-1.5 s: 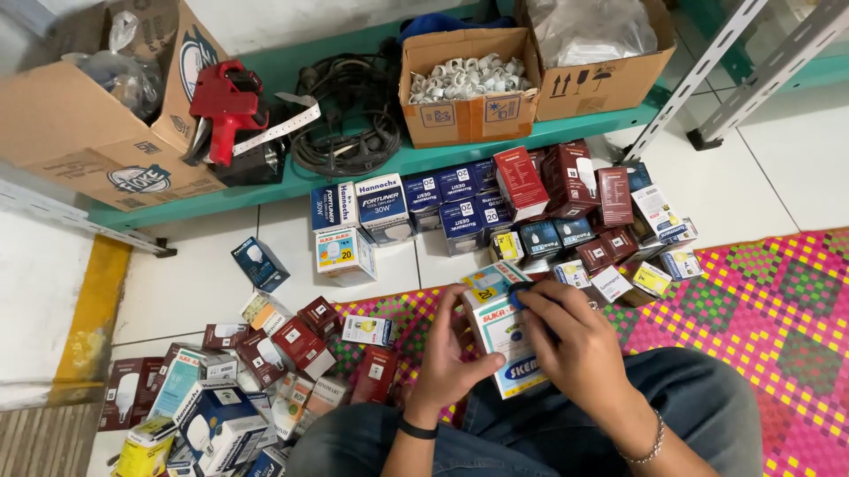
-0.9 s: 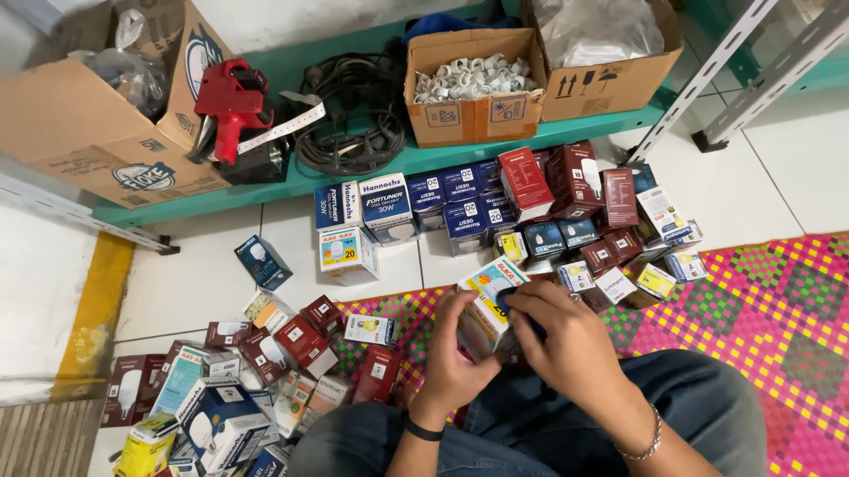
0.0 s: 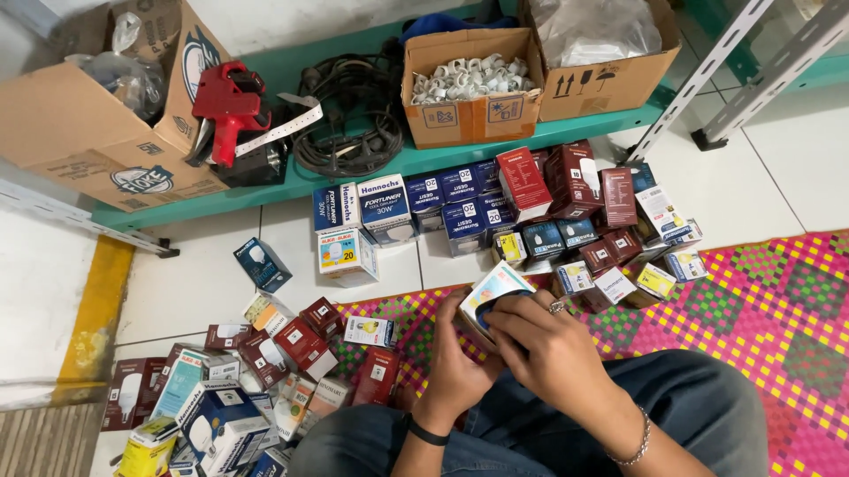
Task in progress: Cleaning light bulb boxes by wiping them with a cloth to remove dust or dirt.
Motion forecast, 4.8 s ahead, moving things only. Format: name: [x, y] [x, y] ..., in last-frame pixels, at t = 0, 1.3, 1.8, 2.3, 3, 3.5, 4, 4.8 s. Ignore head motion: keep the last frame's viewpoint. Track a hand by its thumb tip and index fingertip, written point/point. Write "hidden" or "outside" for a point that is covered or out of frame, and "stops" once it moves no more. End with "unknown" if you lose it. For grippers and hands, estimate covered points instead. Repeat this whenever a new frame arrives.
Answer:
Suka-Suka light bulb box: [494, 303] [486, 318] [487, 324] [488, 323] [489, 321] [495, 325] [505, 324] [512, 277]
blue cleaning cloth: [488, 314] [550, 368] [543, 354] [501, 298] [504, 292] [507, 305] [547, 344] [546, 301]
left hand: [507, 348]/[469, 290] [469, 342]/[446, 274] [441, 316]/[466, 304] [451, 314]/[448, 279] [494, 344]/[456, 277] [507, 351]/[470, 285] [521, 366]/[480, 281] [528, 307]/[492, 233]
right hand: [498, 338]/[490, 325] [527, 318]/[521, 303] [522, 347]/[515, 333] [507, 319]/[500, 301] [510, 318]/[504, 299] [509, 322]/[505, 304] [530, 313]/[528, 295] [533, 273]/[524, 256]

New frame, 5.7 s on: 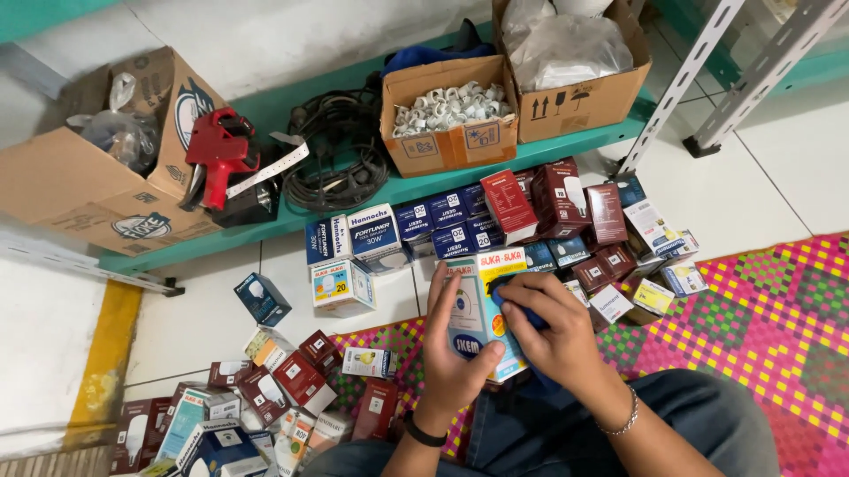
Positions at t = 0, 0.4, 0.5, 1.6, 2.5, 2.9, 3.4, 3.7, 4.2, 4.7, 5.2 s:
Suka-Suka light bulb box: [486, 314] [486, 305] [483, 304] [470, 324] [480, 330] [480, 330] [479, 325] [483, 304] [484, 283] [480, 295] [481, 302]
blue cleaning cloth: [525, 313] [534, 346] [531, 340] [478, 325] [502, 309] [503, 313] [507, 322] [530, 356] [528, 313] [485, 272] [479, 275]
left hand: [501, 344]/[459, 274] [499, 335]/[459, 268] [498, 334]/[456, 268] [477, 355]/[449, 293] [488, 365]/[454, 297] [481, 365]/[449, 295] [478, 359]/[444, 291] [484, 331]/[451, 271] [489, 305]/[454, 242] [481, 330]/[443, 253] [481, 327]/[452, 264]
right hand: [507, 310]/[502, 294] [513, 284]/[507, 269] [508, 296]/[499, 279] [487, 349]/[476, 333] [500, 322]/[494, 307] [503, 328]/[495, 313] [505, 334]/[498, 319] [513, 292]/[510, 277] [505, 264]/[498, 253] [485, 280]/[480, 272] [484, 289]/[477, 275]

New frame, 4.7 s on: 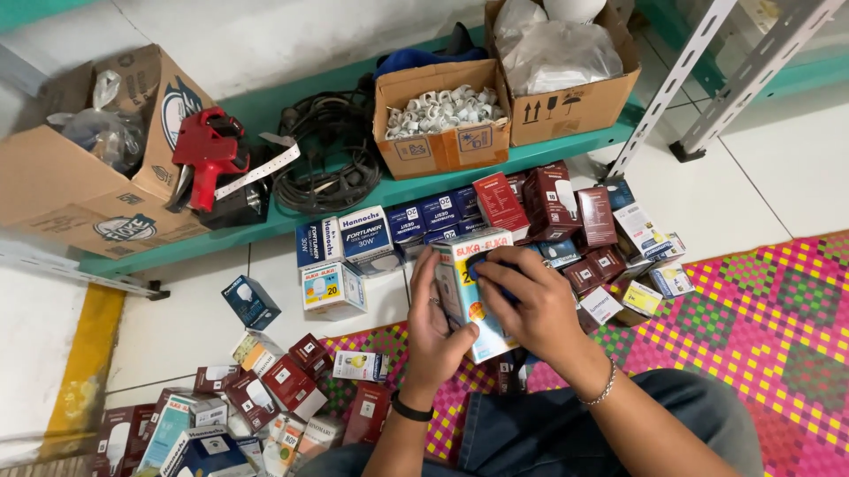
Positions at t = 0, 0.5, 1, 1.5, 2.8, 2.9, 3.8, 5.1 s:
blue cleaning cloth: [480, 269] [475, 272] [539, 318] [511, 299] [493, 295] [491, 297] [490, 291] [510, 315]
left hand: [476, 327]/[438, 251] [476, 324]/[447, 261] [482, 334]/[457, 271] [492, 322]/[438, 254] [488, 327]/[468, 272] [491, 325]/[467, 272] [490, 329]/[461, 268] [489, 332]/[459, 266]
right hand: [481, 277]/[476, 269] [479, 286]/[473, 272] [522, 263]/[516, 250] [499, 300]/[491, 287] [487, 304]/[482, 286] [484, 309]/[478, 293] [505, 307]/[489, 285] [500, 307]/[494, 291]

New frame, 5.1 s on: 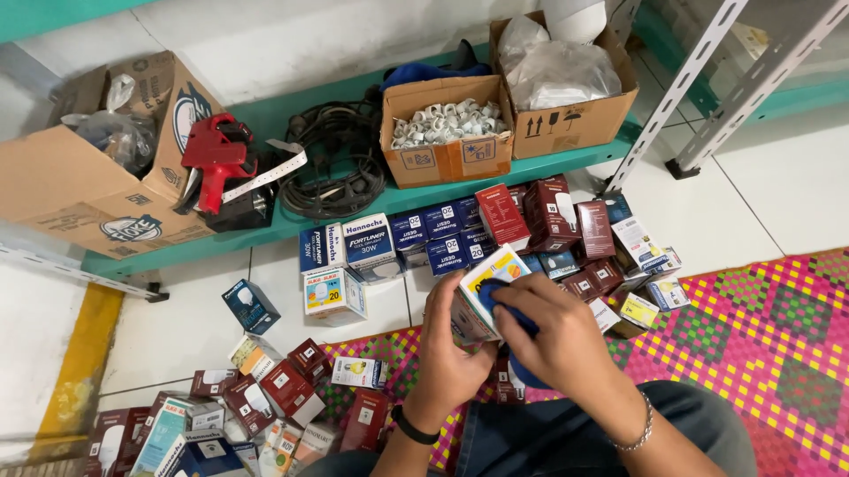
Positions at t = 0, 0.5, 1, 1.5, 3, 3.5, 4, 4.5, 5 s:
Suka-Suka light bulb box: [490, 293] [490, 304] [479, 301] [474, 318] [479, 317] [488, 331] [489, 331] [476, 320] [484, 331]
blue cleaning cloth: [511, 322] [535, 338] [530, 377] [523, 361] [506, 362] [530, 378] [528, 371] [500, 354] [531, 377]
left hand: [490, 339]/[462, 273] [492, 342]/[467, 277] [475, 334]/[434, 259] [460, 323]/[436, 264] [462, 335]/[439, 262] [476, 344]/[458, 267] [477, 348]/[461, 270] [459, 338]/[438, 263] [472, 352]/[461, 269]
right hand: [501, 314]/[496, 298] [526, 276]/[520, 258] [526, 289]/[519, 274] [505, 324]/[497, 308] [498, 360]/[490, 344] [504, 320]/[499, 303] [505, 329]/[500, 311] [489, 352]/[480, 336] [502, 311]/[497, 292]

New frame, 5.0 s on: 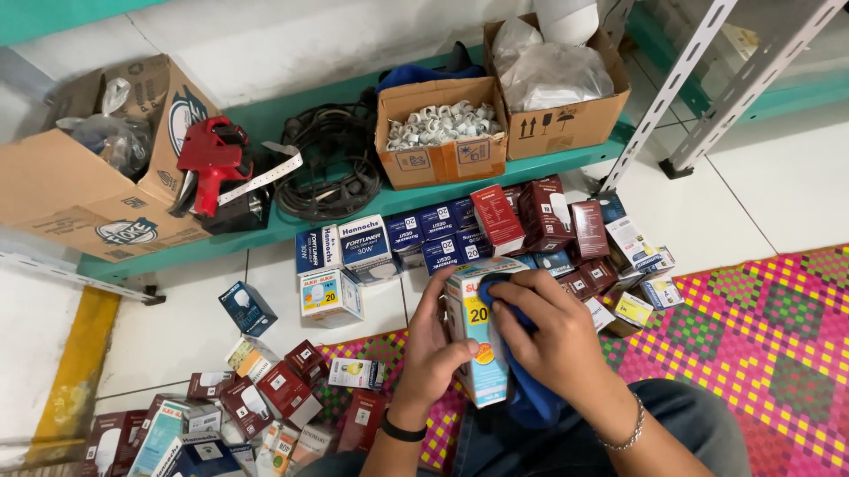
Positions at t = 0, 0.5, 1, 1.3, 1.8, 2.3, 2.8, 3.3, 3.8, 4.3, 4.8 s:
Suka-Suka light bulb box: [482, 330] [475, 321] [482, 322] [491, 312] [481, 305] [487, 312] [485, 315] [467, 303] [478, 314] [479, 311] [469, 309]
blue cleaning cloth: [528, 375] [497, 349] [534, 355] [525, 391] [504, 321] [502, 312] [524, 331] [501, 353] [513, 332] [520, 338] [509, 343]
left hand: [469, 351]/[458, 268] [455, 344]/[438, 265] [468, 335]/[446, 263] [477, 348]/[453, 274] [483, 330]/[451, 266] [487, 337]/[460, 271] [486, 333]/[459, 269] [464, 317]/[430, 261] [474, 328]/[446, 269] [473, 328]/[446, 267] [462, 322]/[433, 263]
right hand: [499, 310]/[494, 291] [487, 353]/[481, 336] [511, 316]/[527, 282] [535, 296]/[530, 278] [500, 336]/[495, 318] [502, 334]/[498, 315] [507, 291]/[503, 275] [484, 325]/[478, 312] [493, 301]/[489, 287] [498, 303]/[496, 288] [496, 322]/[494, 309]

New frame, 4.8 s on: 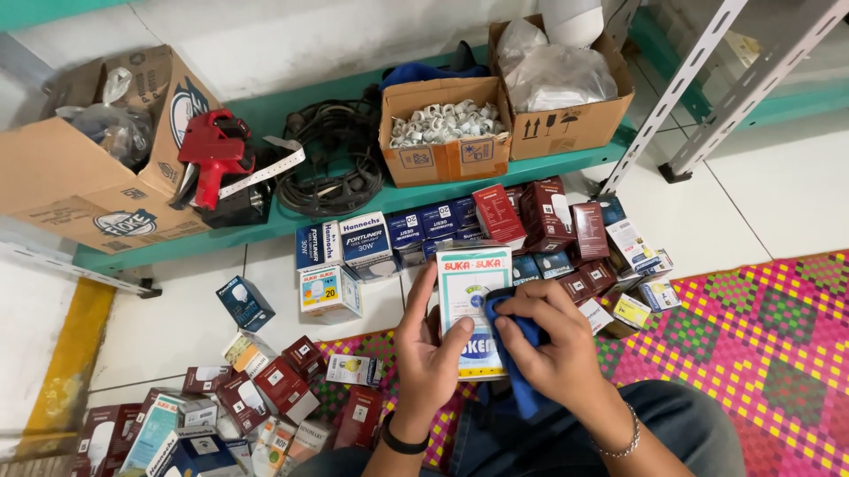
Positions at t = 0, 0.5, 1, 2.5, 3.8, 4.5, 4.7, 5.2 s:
Suka-Suka light bulb box: [475, 311] [477, 317] [484, 322] [467, 308] [487, 325] [491, 332] [488, 331] [480, 323]
blue cleaning cloth: [515, 347] [528, 356] [533, 342] [518, 364] [537, 355] [516, 364] [503, 352] [499, 332]
left hand: [467, 325]/[440, 265] [468, 328]/[440, 265] [473, 335]/[448, 271] [439, 311]/[422, 265] [476, 374]/[451, 277] [464, 383]/[450, 280] [458, 385]/[447, 280] [465, 367]/[443, 273]
right hand: [502, 325]/[500, 312] [509, 306]/[509, 289] [518, 286]/[516, 266] [502, 339]/[496, 315] [518, 314]/[515, 295] [508, 340]/[494, 312] [501, 357]/[487, 338] [491, 328]/[482, 309]

